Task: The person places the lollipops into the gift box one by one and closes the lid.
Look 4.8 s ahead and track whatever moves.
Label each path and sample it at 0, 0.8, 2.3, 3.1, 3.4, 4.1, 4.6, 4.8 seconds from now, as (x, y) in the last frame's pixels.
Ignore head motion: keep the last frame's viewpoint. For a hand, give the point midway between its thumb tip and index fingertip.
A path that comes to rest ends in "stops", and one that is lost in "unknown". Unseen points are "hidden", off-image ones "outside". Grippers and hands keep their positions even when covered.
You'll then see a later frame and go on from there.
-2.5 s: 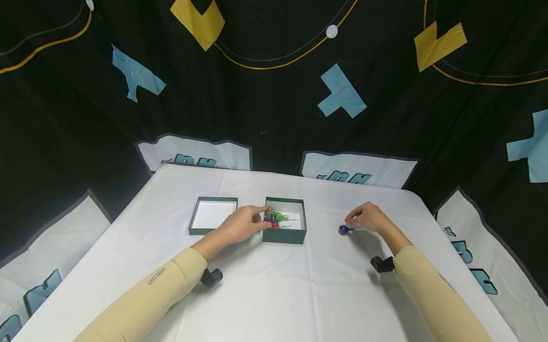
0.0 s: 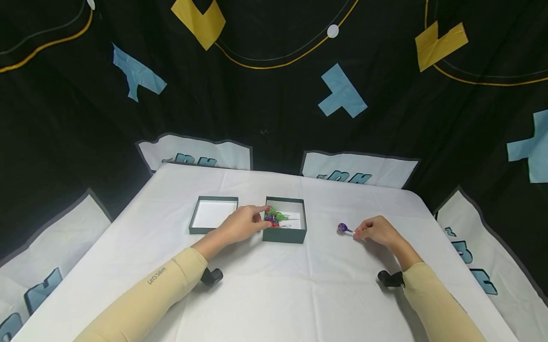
purple lollipop: (344, 228) (325, 214) (284, 214) (280, 221) stops
right hand: (347, 234) (329, 219) (290, 214) (285, 217) stops

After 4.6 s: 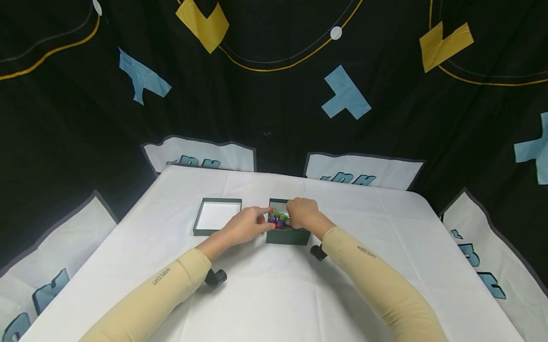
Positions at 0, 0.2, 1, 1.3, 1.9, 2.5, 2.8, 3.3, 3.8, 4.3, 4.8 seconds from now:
dark green gift box lid: (218, 216) (218, 216) (218, 216) (218, 216) (220, 217) (219, 219) (219, 218) (218, 218) (216, 208) (221, 203) (239, 203)
left hand: (267, 216) (267, 216) (249, 204) (235, 203) (206, 217) (202, 221) (200, 220) (195, 221) (191, 212) (197, 207) (212, 207)
right hand: (286, 219) (287, 219) (260, 206) (242, 205) (225, 221) (228, 227) (229, 227) (230, 224) (227, 215) (239, 208) (255, 204)

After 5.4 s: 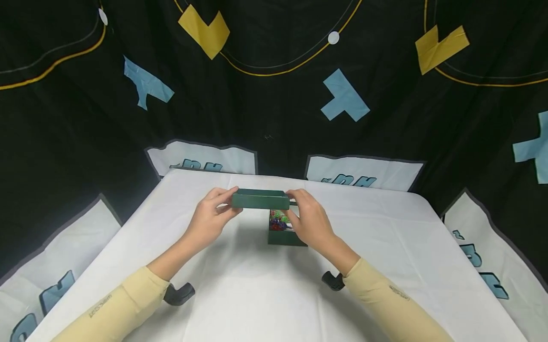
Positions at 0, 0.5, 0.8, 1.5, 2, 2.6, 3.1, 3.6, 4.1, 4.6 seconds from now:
dark green gift box lid: (260, 199) (280, 190) (285, 190) (291, 197) (291, 204) (290, 209) (291, 212) (290, 212) (290, 213) (289, 217)
left hand: (233, 197) (250, 184) (255, 182) (264, 189) (265, 196) (266, 201) (267, 204) (266, 204) (266, 206) (266, 209)
right hand: (278, 202) (290, 201) (296, 201) (305, 192) (304, 196) (302, 202) (301, 207) (300, 207) (301, 207) (300, 211)

